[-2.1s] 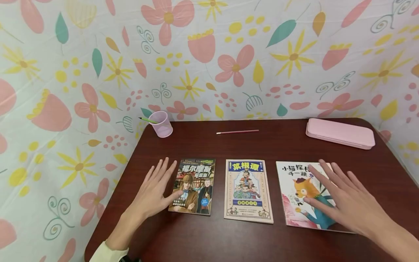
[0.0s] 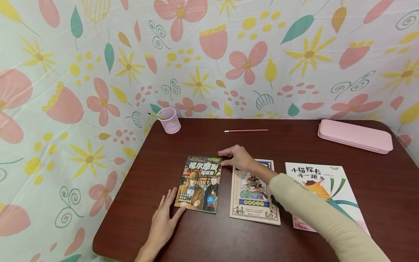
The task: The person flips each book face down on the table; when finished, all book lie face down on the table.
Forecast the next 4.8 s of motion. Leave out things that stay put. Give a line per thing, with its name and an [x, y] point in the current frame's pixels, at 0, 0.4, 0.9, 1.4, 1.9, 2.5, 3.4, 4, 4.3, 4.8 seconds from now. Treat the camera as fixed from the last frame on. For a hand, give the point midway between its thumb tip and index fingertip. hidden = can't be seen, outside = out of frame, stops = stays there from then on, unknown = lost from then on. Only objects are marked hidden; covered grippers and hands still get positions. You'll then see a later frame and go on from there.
dark Sherlock Holmes book: [199, 183] [199, 183] [199, 184] [200, 184] [200, 183] [200, 182] [195, 173] [189, 161] [186, 167] [198, 171]
left hand: [187, 197] [187, 198] [187, 197] [187, 197] [185, 196] [187, 197] [177, 193] [167, 184] [165, 184] [173, 188]
right hand: [226, 158] [225, 159] [225, 160] [225, 160] [225, 161] [227, 162] [225, 153] [222, 144] [222, 145] [221, 148]

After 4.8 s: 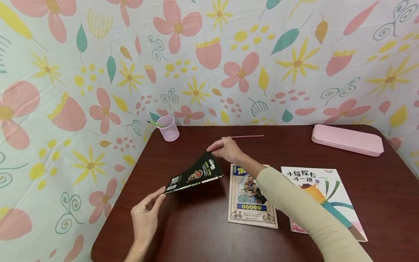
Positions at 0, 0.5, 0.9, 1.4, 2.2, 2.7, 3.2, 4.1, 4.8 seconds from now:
left hand: [172, 192] [175, 195] [181, 198] [184, 202] [173, 182] [169, 170] [174, 172] [177, 177] [176, 181]
right hand: [218, 153] [216, 154] [217, 154] [216, 151] [223, 160] [228, 168] [229, 174] [230, 173] [228, 170]

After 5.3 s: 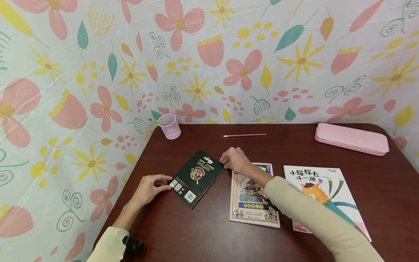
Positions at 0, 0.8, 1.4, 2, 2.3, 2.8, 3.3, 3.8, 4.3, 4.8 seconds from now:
dark Sherlock Holmes book: [197, 178] [200, 181] [204, 185] stops
left hand: [178, 183] [185, 193] [191, 203] [191, 200] [190, 194] [194, 176] [213, 167] [235, 183] [242, 201] [243, 204]
right hand: [229, 163] [229, 159] [230, 159] [230, 161] [230, 160] [244, 156] [264, 163] [274, 166] stops

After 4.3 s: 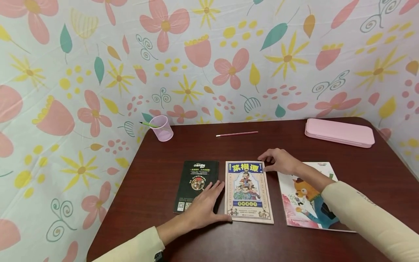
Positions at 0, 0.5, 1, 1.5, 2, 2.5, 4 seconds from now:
beige book with blue title banner: [248, 191] [248, 191] [247, 191] [248, 190] [246, 189] [243, 186] [242, 182]

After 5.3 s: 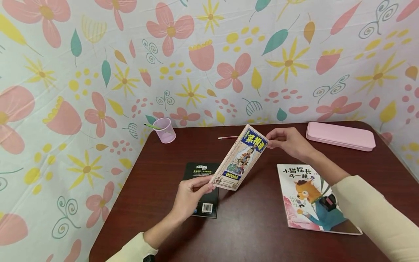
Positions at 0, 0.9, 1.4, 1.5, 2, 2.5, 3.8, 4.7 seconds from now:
beige book with blue title banner: [241, 158] [245, 163] [249, 173] [246, 178] [245, 184] stops
left hand: [221, 182] [221, 189] [225, 196] [227, 199] [231, 207] [238, 211] [239, 196] [228, 176]
right hand: [274, 142] [273, 139] [267, 145] [265, 150] [261, 155] [258, 152] [257, 152] [278, 172]

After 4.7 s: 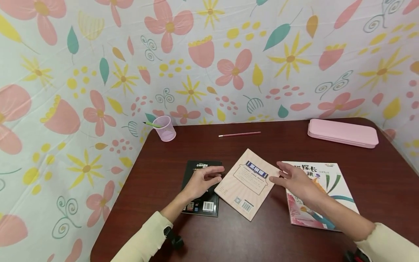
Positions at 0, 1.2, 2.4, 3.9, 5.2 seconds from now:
left hand: [229, 174] [238, 184] [238, 199] [243, 186] [302, 208]
right hand: [280, 170] [273, 189] [270, 189] [278, 177] [339, 164]

